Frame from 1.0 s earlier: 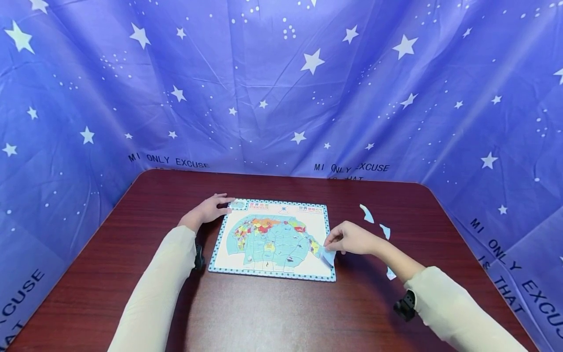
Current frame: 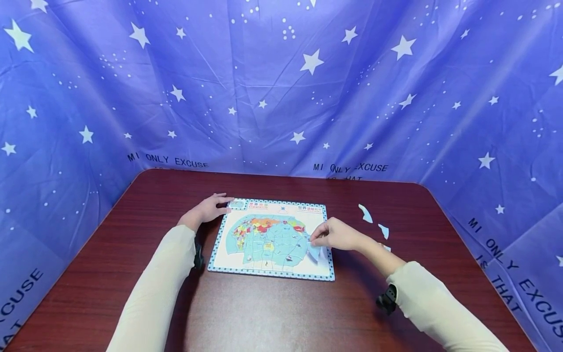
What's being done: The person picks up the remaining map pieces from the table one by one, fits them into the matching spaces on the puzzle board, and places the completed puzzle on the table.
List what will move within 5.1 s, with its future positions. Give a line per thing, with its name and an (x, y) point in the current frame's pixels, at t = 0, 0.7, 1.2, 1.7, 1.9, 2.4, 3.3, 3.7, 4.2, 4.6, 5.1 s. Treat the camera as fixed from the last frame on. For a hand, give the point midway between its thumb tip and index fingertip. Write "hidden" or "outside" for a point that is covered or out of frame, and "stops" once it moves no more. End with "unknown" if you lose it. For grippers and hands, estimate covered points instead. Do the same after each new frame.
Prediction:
triangular light blue puzzle piece: (314, 252) (304, 251) (297, 250) (292, 249) (289, 249) (284, 249) (276, 248) (270, 249) (264, 250) (261, 251) (255, 252)
right hand: (315, 246) (306, 244) (297, 244) (292, 242) (290, 242) (285, 242) (277, 241) (271, 242) (264, 244) (261, 246) (254, 247)

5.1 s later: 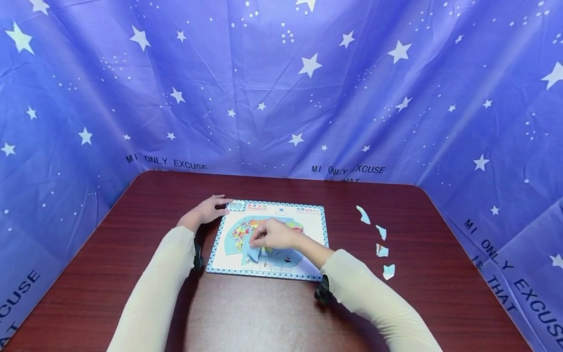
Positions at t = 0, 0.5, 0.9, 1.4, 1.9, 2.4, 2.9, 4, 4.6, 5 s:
triangular light blue puzzle piece: (253, 253) (248, 256) (243, 257) (238, 261) stops
right hand: (253, 248) (246, 251) (242, 253) (237, 256) (234, 258) (235, 259) (237, 265) (234, 266) (227, 264) (227, 263)

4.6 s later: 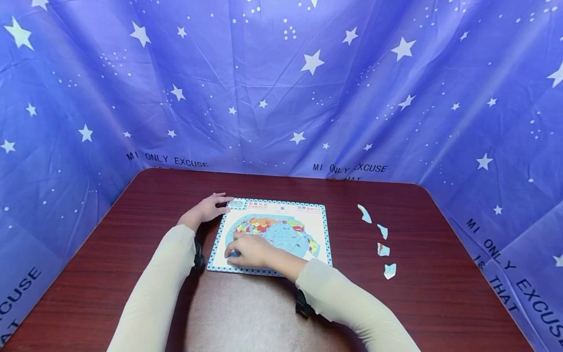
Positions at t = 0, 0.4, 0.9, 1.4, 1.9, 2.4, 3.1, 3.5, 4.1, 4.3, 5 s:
right hand: (228, 263) (228, 262) (229, 262) (229, 262) (230, 264) (233, 261) (246, 251) (258, 244) (286, 228) (298, 223) (335, 211)

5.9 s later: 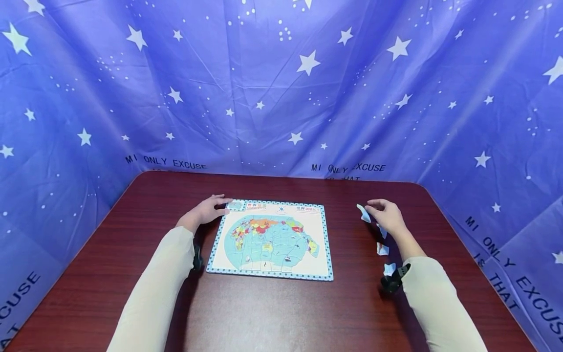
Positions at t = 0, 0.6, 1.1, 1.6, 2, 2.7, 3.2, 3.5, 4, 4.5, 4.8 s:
long curved blue and green puzzle piece: (364, 213) (364, 212) (363, 212) (363, 211) (361, 211) (363, 212) (363, 212) (359, 211) (355, 211) stops
right hand: (372, 205) (373, 211) (370, 212) (369, 213) (367, 214) (369, 213) (370, 211) (366, 210) (361, 209) stops

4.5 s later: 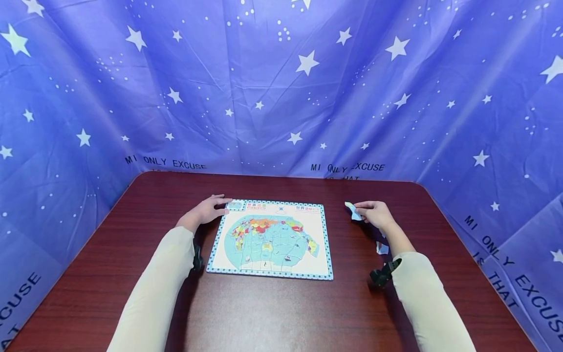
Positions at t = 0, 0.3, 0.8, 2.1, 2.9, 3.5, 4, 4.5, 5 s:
long curved blue and green puzzle piece: (354, 211) (351, 211) (345, 212) (332, 215) (326, 218) (322, 219) (318, 219) (315, 220) (312, 220)
right hand: (360, 209) (358, 209) (351, 210) (338, 212) (331, 213) (327, 214) (323, 216) (319, 217) (317, 218)

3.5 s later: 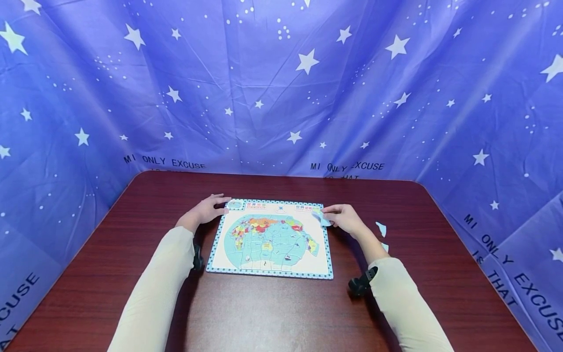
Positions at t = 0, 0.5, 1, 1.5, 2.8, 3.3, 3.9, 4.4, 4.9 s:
long curved blue and green puzzle piece: (322, 218) (317, 219) (315, 219) (312, 220) (306, 220) stops
right hand: (327, 214) (323, 215) (319, 216) (317, 217) (309, 217) stops

